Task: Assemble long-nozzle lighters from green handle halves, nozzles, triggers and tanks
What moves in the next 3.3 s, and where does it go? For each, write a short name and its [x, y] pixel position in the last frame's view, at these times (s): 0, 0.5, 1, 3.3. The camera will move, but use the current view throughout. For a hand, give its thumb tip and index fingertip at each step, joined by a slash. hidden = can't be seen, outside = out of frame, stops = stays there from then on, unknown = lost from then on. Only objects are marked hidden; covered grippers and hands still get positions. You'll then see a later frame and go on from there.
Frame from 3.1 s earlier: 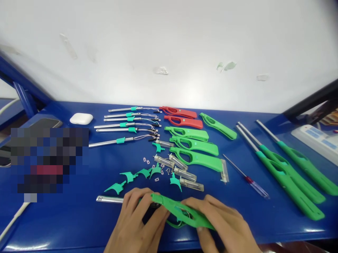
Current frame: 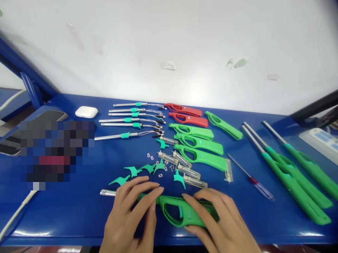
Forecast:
green handle half: [191, 213] [193, 211] [194, 211] [202, 219]
green lighter body with metal nozzle: [177, 211] [177, 209] [179, 210] [188, 217]
left hand: [146, 202]/[161, 191] [153, 201]/[167, 193] [166, 207]/[171, 195] [162, 223]/[177, 204]
right hand: [190, 224]/[185, 197] [194, 224]/[190, 196] [204, 205]/[211, 221] [186, 250]/[198, 219]

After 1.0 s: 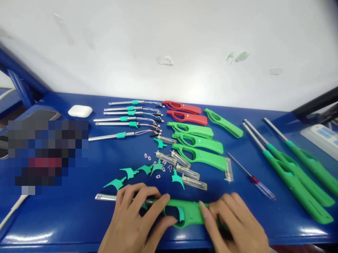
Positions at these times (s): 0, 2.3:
green handle half: [193, 213] [202, 223]
green lighter body with metal nozzle: [177, 212] [187, 220]
left hand: [164, 210]/[170, 197] [159, 229]/[175, 207]
right hand: [204, 206]/[211, 223] outside/[198, 221]

